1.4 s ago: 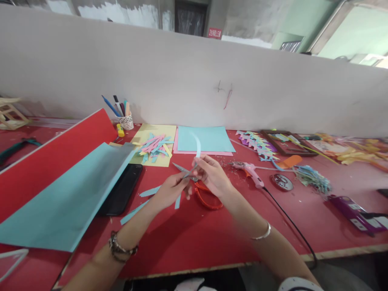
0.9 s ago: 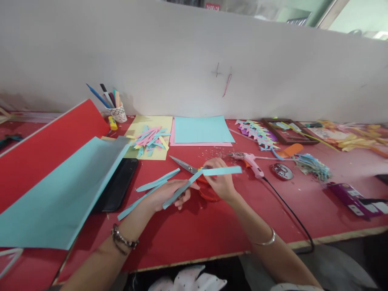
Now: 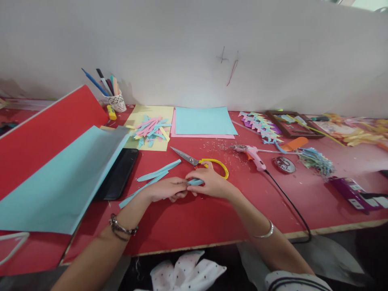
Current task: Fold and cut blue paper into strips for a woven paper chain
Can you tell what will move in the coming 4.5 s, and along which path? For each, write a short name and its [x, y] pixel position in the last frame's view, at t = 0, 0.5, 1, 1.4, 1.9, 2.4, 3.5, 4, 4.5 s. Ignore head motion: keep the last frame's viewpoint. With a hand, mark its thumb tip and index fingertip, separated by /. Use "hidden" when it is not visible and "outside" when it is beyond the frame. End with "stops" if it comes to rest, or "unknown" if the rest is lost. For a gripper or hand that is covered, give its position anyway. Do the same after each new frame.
light blue paper strip: [193, 183] [188, 174] [192, 168] [191, 164] [189, 160] [189, 157] [189, 172] [188, 164] [186, 171]
left hand: [196, 186]/[189, 196] [184, 178]/[181, 181] [177, 167]/[176, 170] [173, 164]/[173, 169] [170, 162]/[171, 165] [168, 160]/[168, 162] [184, 171]/[183, 176] [174, 163]/[172, 168] [180, 171]/[179, 177]
right hand: [187, 187]/[185, 185] [198, 170]/[200, 177] [198, 170]/[198, 175] [203, 166]/[204, 169] [207, 161]/[209, 165] [211, 154]/[211, 159] [190, 173]/[191, 178] [206, 163]/[210, 170] [194, 168]/[188, 169]

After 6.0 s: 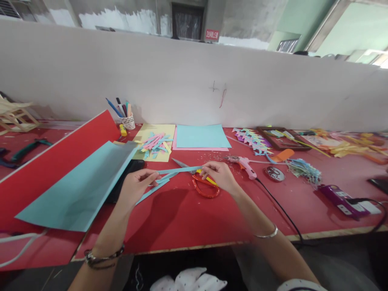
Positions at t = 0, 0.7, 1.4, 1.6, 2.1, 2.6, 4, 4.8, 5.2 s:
light blue paper strip: [179, 170] [163, 178] [168, 183] [168, 183] [168, 182] [173, 181] [160, 175] stops
pink paper sheet: [200, 149] [200, 149] [192, 143] [191, 139] [192, 139] [190, 132] [202, 206] [191, 229] [190, 226]
scissors with yellow and red handles: [195, 173] [195, 173] [195, 173] [195, 173] [195, 173] [195, 173] [195, 173] [194, 164] [199, 159]
left hand: [161, 173]/[159, 177] [147, 181]/[146, 188] [141, 186]/[144, 186] [141, 185]/[144, 186] [142, 185]/[145, 187] [160, 198]/[168, 186] [172, 246]/[186, 228] [148, 253]/[167, 256] [144, 249]/[164, 250]
right hand: [203, 168]/[202, 174] [200, 162]/[200, 168] [197, 150]/[192, 144] [197, 148]/[193, 140] [199, 145]/[196, 139] [198, 133]/[196, 137] [191, 240]/[193, 245] [199, 172]/[198, 166] [202, 168]/[202, 163]

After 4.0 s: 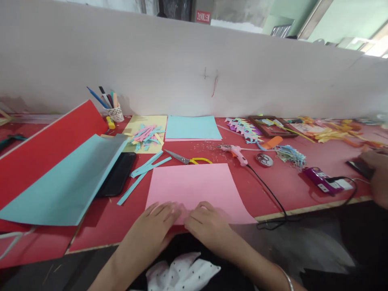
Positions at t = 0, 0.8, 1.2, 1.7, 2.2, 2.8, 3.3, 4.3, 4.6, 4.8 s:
pink paper sheet: [195, 192] [184, 214] [183, 212] [185, 200] [191, 194] [188, 185] [191, 180] [195, 180] stops
scissors with yellow and red handles: [189, 161] [188, 153] [192, 149] [188, 140] stops
left hand: [167, 231]/[180, 214] [143, 239]/[162, 240] [139, 236]/[159, 235] [149, 228]/[167, 228] [162, 208]/[175, 205] [167, 178]/[169, 175] [171, 171]/[168, 169] [162, 171]/[167, 173] [160, 168]/[166, 175] [170, 171]/[165, 184]
right hand: [185, 224]/[187, 228] [192, 162]/[191, 155] [195, 158]/[195, 153] [188, 156]/[188, 153] [203, 207]/[207, 211] [199, 176]/[198, 177] [204, 169]/[203, 174] [189, 167]/[192, 174] stops

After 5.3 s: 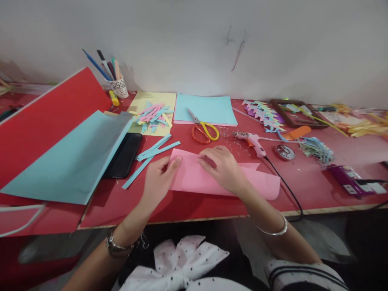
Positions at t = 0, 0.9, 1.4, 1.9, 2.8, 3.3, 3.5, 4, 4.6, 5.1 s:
pink paper sheet: [213, 179] [202, 171] [196, 181] [191, 185] [186, 176] [185, 183] [186, 184] [188, 178] [187, 181] [191, 175]
black smartphone: [124, 155] [124, 155] [124, 155] [124, 155] [124, 155] [124, 155] [124, 155] [124, 155] [124, 155] [130, 149]
large light blue paper sheet: [73, 158] [73, 158] [73, 158] [73, 158] [73, 158] [73, 158] [73, 158] [73, 158] [73, 158] [60, 156]
left hand: [180, 159]/[171, 173] [161, 155]/[158, 171] [188, 165]/[187, 163] [174, 169]/[168, 177] [191, 158]/[183, 164] [205, 158]/[191, 167] [204, 158]/[191, 166] [200, 157]/[188, 162] [178, 154]/[174, 157] [141, 144]/[129, 138]
right hand: [197, 158]/[200, 164] [202, 158]/[205, 163] [196, 164]/[201, 170] [213, 166]/[215, 172] [226, 155]/[235, 169] [223, 158]/[232, 175] [224, 158]/[233, 176] [234, 155]/[241, 174] [218, 164]/[213, 173] [232, 166]/[224, 172]

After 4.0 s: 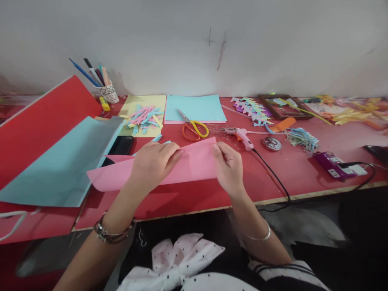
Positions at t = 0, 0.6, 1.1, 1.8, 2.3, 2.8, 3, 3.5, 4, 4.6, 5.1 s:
pink paper sheet: [172, 171] [175, 176] [180, 171] [171, 173] [185, 174] [188, 183] [190, 181] [190, 183] [187, 174] stops
black smartphone: [121, 147] [121, 147] [120, 150] [112, 157] stops
large light blue paper sheet: [63, 161] [63, 161] [51, 161] stops
left hand: [181, 150]/[174, 157] [165, 151]/[163, 155] [131, 145]/[120, 140] [193, 165]/[193, 164] [181, 161]/[178, 166] [186, 166]/[182, 173] [181, 167]/[177, 172] [180, 167]/[176, 173] [160, 162]/[160, 165] [199, 191]/[198, 171] [163, 217]/[168, 189]
right hand: [213, 146]/[221, 163] [203, 157]/[201, 166] [218, 158]/[212, 165] [207, 163]/[204, 172] [217, 157]/[214, 167] [194, 164]/[196, 173] [197, 164]/[199, 171] [192, 164]/[194, 170] [190, 159]/[191, 161] stops

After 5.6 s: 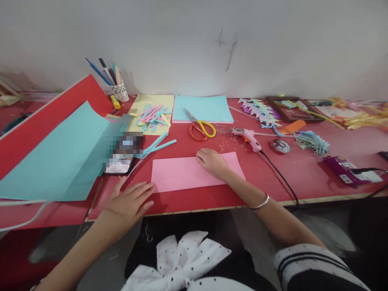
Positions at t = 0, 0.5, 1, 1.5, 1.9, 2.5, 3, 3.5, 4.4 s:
pink paper sheet: [195, 172] [196, 172] [196, 171] [198, 172] [196, 168] [191, 183] [175, 182] [185, 181] [196, 172]
left hand: [153, 200]/[156, 189] [179, 182]/[178, 165] [179, 183]/[177, 164] [181, 187]/[178, 164] [178, 179]/[183, 176] [182, 165]/[175, 168] [159, 168]/[154, 169] [182, 163]/[178, 164] [191, 162]/[190, 158]
right hand: [197, 157]/[198, 160] [196, 162]/[193, 155] [203, 212]/[196, 186] [250, 195]/[242, 182] [201, 182]/[196, 175] [218, 165]/[217, 170] [243, 153]/[242, 158] [192, 163]/[194, 168] [203, 159]/[208, 165]

